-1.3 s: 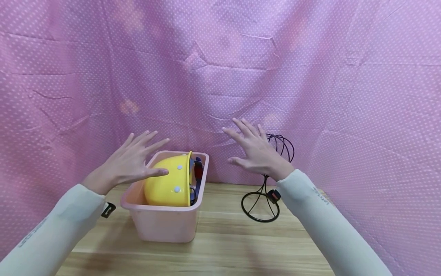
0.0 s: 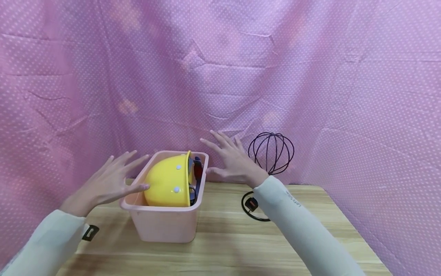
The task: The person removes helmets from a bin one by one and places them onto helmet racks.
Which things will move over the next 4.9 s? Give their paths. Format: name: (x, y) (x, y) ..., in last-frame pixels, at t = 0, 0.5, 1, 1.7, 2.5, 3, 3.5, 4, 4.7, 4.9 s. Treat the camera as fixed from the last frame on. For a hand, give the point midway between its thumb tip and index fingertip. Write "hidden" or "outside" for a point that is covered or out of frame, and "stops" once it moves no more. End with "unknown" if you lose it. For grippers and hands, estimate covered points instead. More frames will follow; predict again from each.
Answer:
left hand: (145, 170) (140, 180) (139, 191) (137, 198) (135, 199) stops

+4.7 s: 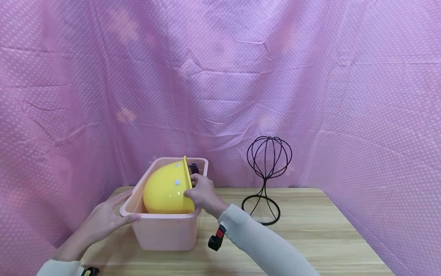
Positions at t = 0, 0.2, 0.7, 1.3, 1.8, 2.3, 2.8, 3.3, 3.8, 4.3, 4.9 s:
yellow hard hat: (167, 188) (167, 187) (169, 181) (177, 169) (185, 160) (202, 145) (226, 131) (248, 122) (265, 123) (273, 127) (274, 137)
right hand: (182, 188) (183, 187) (186, 178) (196, 167) (205, 156) (221, 145) (245, 131) (268, 127) (282, 131) (288, 141) (286, 152)

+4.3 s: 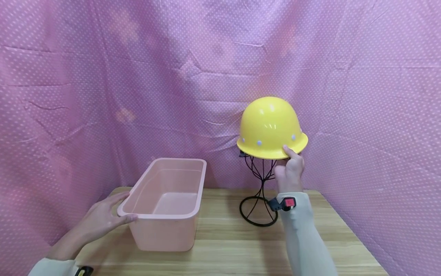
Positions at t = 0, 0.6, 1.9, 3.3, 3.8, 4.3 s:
yellow hard hat: (271, 129) (271, 138) (268, 152) stops
right hand: (285, 142) (283, 154) (278, 171) (277, 172) (282, 173) (289, 179)

